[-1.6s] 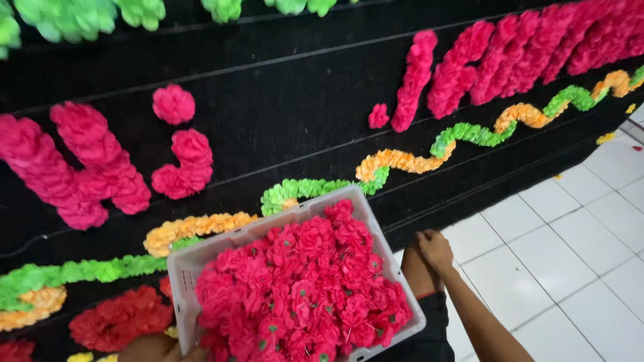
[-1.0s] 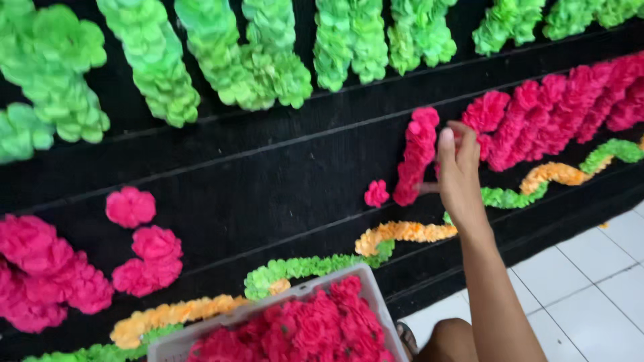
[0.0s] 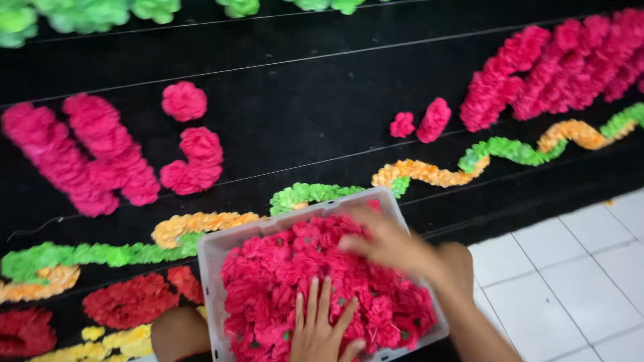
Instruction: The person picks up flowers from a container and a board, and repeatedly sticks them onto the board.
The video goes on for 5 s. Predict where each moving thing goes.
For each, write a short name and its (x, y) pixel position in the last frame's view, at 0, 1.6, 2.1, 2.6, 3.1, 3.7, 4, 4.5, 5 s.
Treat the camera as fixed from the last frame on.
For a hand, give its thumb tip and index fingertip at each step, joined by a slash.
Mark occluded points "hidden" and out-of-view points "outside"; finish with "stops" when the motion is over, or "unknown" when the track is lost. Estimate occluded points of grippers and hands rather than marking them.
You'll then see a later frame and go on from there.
large pink flower bunch: (495, 80) (497, 74) (485, 104) hidden hidden hidden hidden hidden hidden
pink fabric flower: hidden hidden hidden hidden (324, 247) (315, 278) (302, 260) (327, 235) (308, 224)
right hand: (342, 240)/(338, 213) (528, 47)/(529, 50) (494, 103)/(510, 96) (340, 259)/(331, 244) (323, 252)/(323, 238) (318, 269)/(317, 256) (304, 261)/(298, 250) (333, 242)/(337, 228) (318, 223)/(316, 223)

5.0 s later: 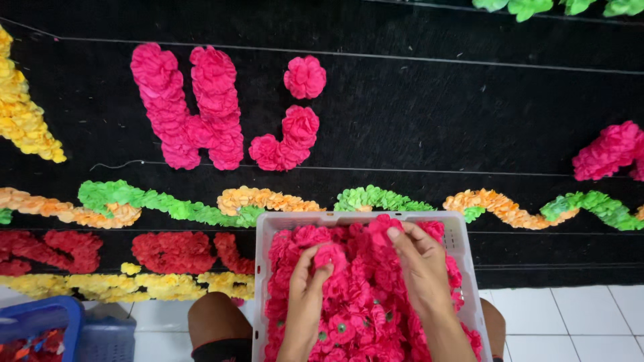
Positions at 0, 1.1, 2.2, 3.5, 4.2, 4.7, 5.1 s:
pink fabric flower: (384, 230) (358, 233) (370, 157) (372, 144) stops
pink fabric flower: hidden hidden (328, 233) (385, 161) (377, 156) stops
left hand: (329, 265)/(327, 245) (341, 247)/(341, 235) (328, 237)/(318, 221) (329, 217)/(327, 207) (335, 227)/(337, 212) (314, 244)/(313, 233) (321, 246)/(325, 228)
right hand: (393, 232)/(390, 231) (364, 238)/(354, 226) (371, 152)/(372, 152) (384, 167)/(384, 164) (374, 155)/(377, 158) (358, 232)/(353, 227) (355, 237)/(352, 226)

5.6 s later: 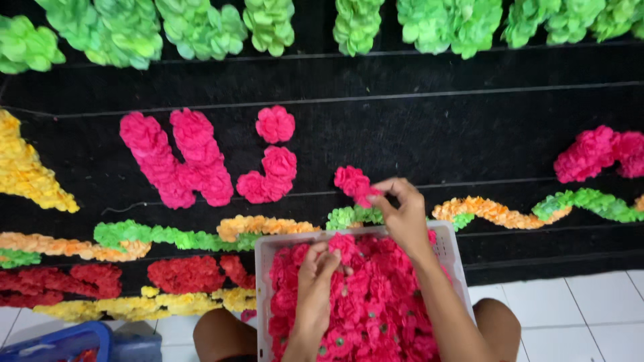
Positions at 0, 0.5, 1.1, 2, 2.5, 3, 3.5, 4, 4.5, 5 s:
pink fabric flower: (369, 196) (365, 183) stops
pink fabric flower: (342, 247) (350, 232) (377, 184) (385, 193) (379, 176) (379, 176) hidden hidden hidden hidden
pink fabric flower: hidden hidden hidden hidden (350, 232) (350, 230) (386, 180) (385, 172) (390, 172) (392, 165)
pink fabric flower: hidden hidden hidden hidden hidden hidden (358, 243) (367, 229) (344, 236) (357, 224)
left hand: (337, 251)/(337, 245) (343, 238)/(343, 235) (337, 244)/(325, 221) (369, 279)/(366, 266) (352, 239)/(349, 233) (355, 236)/(353, 229) (355, 248)/(353, 241) (365, 237)/(362, 231) (353, 243)/(345, 225) (357, 225)/(358, 219)
right hand: (372, 191)/(370, 190) (357, 227)/(357, 230) (376, 185)/(375, 185) (385, 187)/(388, 191) (370, 188)/(393, 210) (383, 245)/(380, 237) (392, 179)/(393, 180) (386, 186)/(395, 187) (398, 178)/(399, 177) (394, 162)/(399, 169)

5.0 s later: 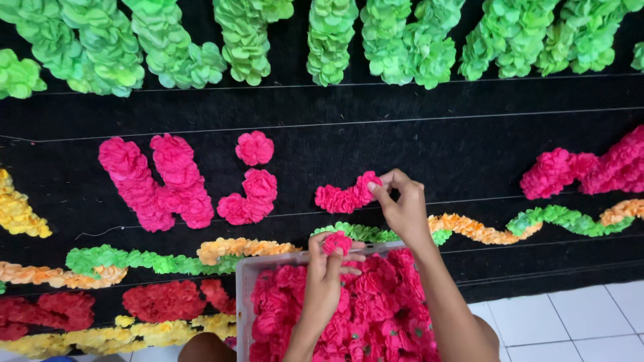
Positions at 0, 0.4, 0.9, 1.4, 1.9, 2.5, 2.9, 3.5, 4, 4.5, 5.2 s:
pink fabric flower: (337, 244) (367, 229) (378, 188) (371, 179) stops
small pink flower bunch: (584, 166) (584, 166) (584, 166) (584, 166) (582, 164) (403, 257) (350, 255) (343, 256) (347, 245) (320, 234) (337, 229)
pink fabric flower: hidden hidden hidden hidden hidden hidden (384, 266) (372, 180) (372, 171) stops
pink fabric flower: hidden hidden hidden hidden hidden hidden hidden hidden hidden (376, 200) (377, 156)
left hand: (338, 245)/(339, 238) (358, 245)/(361, 210) (346, 234)/(362, 193) (380, 288)/(380, 270) (368, 311)/(370, 290) (387, 253)/(381, 241) (350, 248)/(348, 240) (348, 254)/(345, 240) (356, 245)/(353, 237) (329, 236)/(322, 221) (347, 231)/(341, 226)
right hand: (371, 182)/(376, 188) (371, 227)/(372, 228) (377, 187)/(380, 182) (425, 180)/(423, 182) (573, 163)/(584, 166) (395, 271)/(402, 250) (388, 260)/(386, 262) (377, 179)/(378, 177) (365, 204)/(373, 204) (372, 202)/(378, 194) (374, 158)/(384, 159)

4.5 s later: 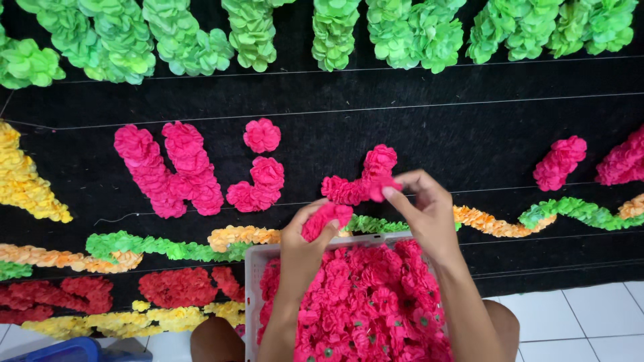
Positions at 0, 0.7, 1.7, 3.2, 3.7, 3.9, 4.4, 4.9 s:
small pink flower bunch: (327, 220) (343, 215) (345, 215) (360, 213) (335, 224) (298, 230) (325, 219) (319, 225)
pink fabric flower: (383, 187) (385, 145) (390, 144) (382, 145) stops
pink fabric flower: hidden hidden hidden hidden (358, 211) (385, 179) (385, 139) (387, 132)
left hand: (337, 225)/(330, 210) (354, 219)/(349, 214) (349, 213)/(347, 202) (366, 214)/(358, 204) (337, 219)/(336, 214) (304, 223)/(303, 215) (327, 216)/(329, 203) (328, 215)/(334, 208)
right hand: (380, 190)/(385, 183) (383, 147)/(392, 149) (393, 142)/(397, 146) (387, 139)/(392, 146) (350, 219)/(356, 221) (383, 180)/(386, 178) (389, 135)/(394, 140) (349, 211)/(353, 219)

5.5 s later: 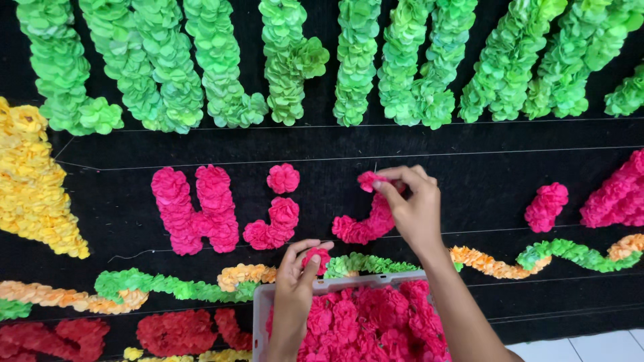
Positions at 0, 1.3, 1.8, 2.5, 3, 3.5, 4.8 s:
pink fabric flower: hidden hidden (358, 264) (362, 277) (403, 222) (391, 173) (392, 171)
pink fabric flower: hidden hidden (352, 291) (349, 288) (355, 278) (326, 264) (419, 210)
left hand: (317, 255)/(320, 245) (378, 345)/(365, 327) (363, 296)/(369, 287) (362, 292)/(361, 264) (363, 281)/(358, 277) (334, 268)/(332, 266) (382, 236)/(397, 191)
right hand: (376, 185)/(373, 181) (381, 180)/(388, 186) (382, 174)/(389, 177) (374, 274)/(373, 270) (401, 226)/(400, 227) (394, 177)/(396, 180) (414, 214)/(418, 204)

